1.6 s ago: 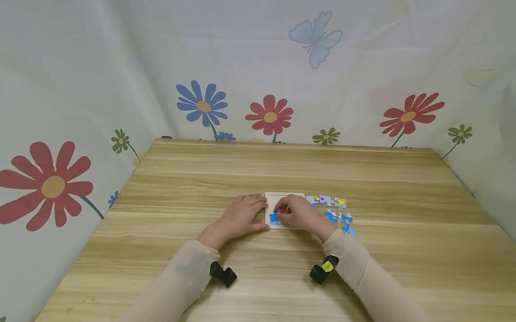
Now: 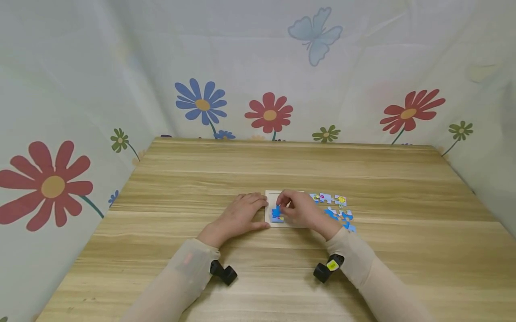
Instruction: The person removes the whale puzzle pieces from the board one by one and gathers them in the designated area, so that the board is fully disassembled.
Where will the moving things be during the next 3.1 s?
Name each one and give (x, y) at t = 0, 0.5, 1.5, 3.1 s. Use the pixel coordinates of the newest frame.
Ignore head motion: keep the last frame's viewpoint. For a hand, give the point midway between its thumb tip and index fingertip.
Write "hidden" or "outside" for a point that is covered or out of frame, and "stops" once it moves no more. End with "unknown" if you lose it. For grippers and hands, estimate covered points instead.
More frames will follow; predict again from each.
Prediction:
blue jigsaw puzzle piece: (277, 215) (285, 211) (312, 219) (316, 230)
right hand: (274, 206) (282, 204) (308, 211) (311, 220)

